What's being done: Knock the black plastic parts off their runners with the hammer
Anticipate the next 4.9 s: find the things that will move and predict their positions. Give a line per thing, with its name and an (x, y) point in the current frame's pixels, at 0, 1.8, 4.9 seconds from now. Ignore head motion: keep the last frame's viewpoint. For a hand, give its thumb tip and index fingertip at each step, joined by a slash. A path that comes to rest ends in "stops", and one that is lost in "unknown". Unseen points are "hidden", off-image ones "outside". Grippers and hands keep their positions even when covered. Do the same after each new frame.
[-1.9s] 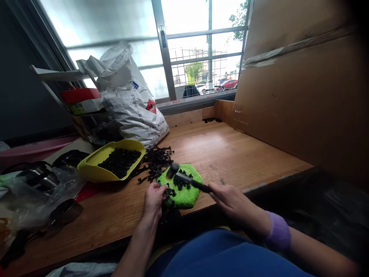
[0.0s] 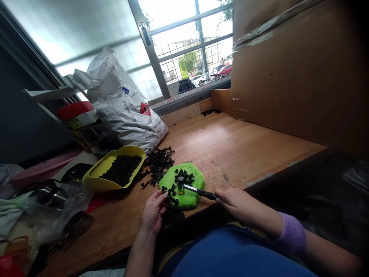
small hammer with yellow tip: (200, 192) (190, 172) hidden
left hand: (168, 192)/(166, 191) (171, 191)/(167, 192) outside
right hand: (216, 198)/(222, 205) (207, 185)/(211, 191) unknown

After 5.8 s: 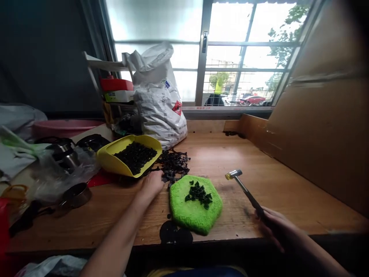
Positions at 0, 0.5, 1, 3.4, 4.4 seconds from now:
left hand: (162, 183)/(164, 179) (164, 178)/(167, 175) (185, 204)/(185, 204) (164, 156)/(165, 157) (173, 200)/(171, 197)

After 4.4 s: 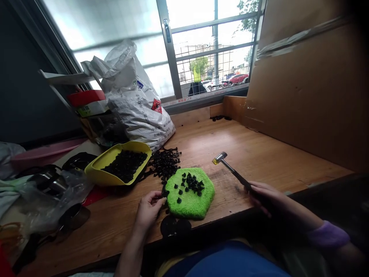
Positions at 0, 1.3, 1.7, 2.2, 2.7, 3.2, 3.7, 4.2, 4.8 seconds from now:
small hammer with yellow tip: (236, 173) (237, 174) (236, 173) (236, 174) (203, 189) (201, 191) (204, 189) (197, 198) (206, 185)
black plastic runner: (165, 196) (166, 200) (167, 198) (173, 198) (173, 198) (173, 199) (172, 199) (172, 200) (171, 196)
left hand: (166, 197)/(165, 195) (166, 205)/(164, 197) (168, 198)/(164, 190) (174, 198)/(170, 193) (175, 197)/(171, 192) (175, 197)/(170, 193) (174, 197)/(171, 192) (175, 198)/(170, 193) (174, 195)/(169, 190)
right hand: (248, 185)/(245, 192) (249, 186)/(244, 191) (249, 186)/(245, 191) (250, 186)/(245, 192) (223, 203)/(222, 207) (221, 201)/(222, 206) (223, 203)/(220, 208) (219, 206)/(223, 211) (225, 200)/(225, 207)

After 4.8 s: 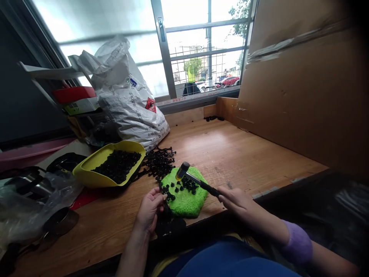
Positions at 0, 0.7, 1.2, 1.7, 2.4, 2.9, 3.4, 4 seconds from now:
small hammer with yellow tip: (201, 183) (196, 175) (188, 170) (188, 172) (209, 169) (222, 171) (233, 172) (238, 169)
black plastic runner: (166, 195) (168, 190) (168, 188) (168, 187) (148, 208) hidden hidden hidden
left hand: (169, 194)/(165, 189) (171, 188)/(169, 184) (168, 187)/(166, 182) (170, 186)/(168, 182) (153, 204)/(152, 196) unknown
right hand: (219, 197)/(219, 204) (212, 186)/(213, 193) (204, 178)/(203, 184) (203, 181)/(204, 186) (218, 180)/(215, 186) unknown

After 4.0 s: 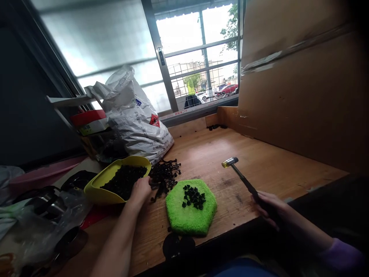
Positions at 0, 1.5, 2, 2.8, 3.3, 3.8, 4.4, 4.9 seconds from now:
small hammer with yellow tip: (244, 180) (246, 181) (244, 182) (245, 182) (247, 183) (248, 183) (242, 184) (222, 184)
black plastic runner: hidden (145, 199) (148, 238) (143, 237) (148, 222) (177, 204) stops
left hand: (149, 185)/(152, 184) (140, 197)/(139, 195) (134, 233)/(138, 234) (146, 240)/(144, 220) (154, 224)/(154, 218) (178, 195)/(175, 195) (178, 195)/(174, 196) (179, 195)/(171, 198)
right hand: (256, 192)/(259, 205) (257, 193)/(257, 204) (255, 194)/(261, 211) (256, 195)/(258, 207) (256, 195)/(255, 203) (257, 195)/(255, 203) (253, 195)/(256, 206) (238, 202)/(238, 209)

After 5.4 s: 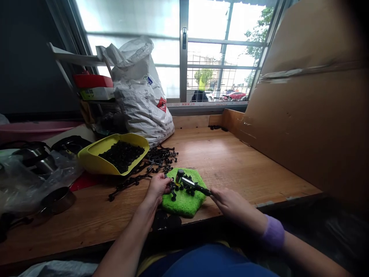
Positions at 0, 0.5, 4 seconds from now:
small hammer with yellow tip: (197, 187) (208, 186) (237, 181)
left hand: (175, 180)/(166, 181) (172, 182)/(169, 182) (118, 190)/(122, 188)
right hand: (213, 194)/(215, 200) (222, 199)/(223, 207) (245, 193)/(242, 200)

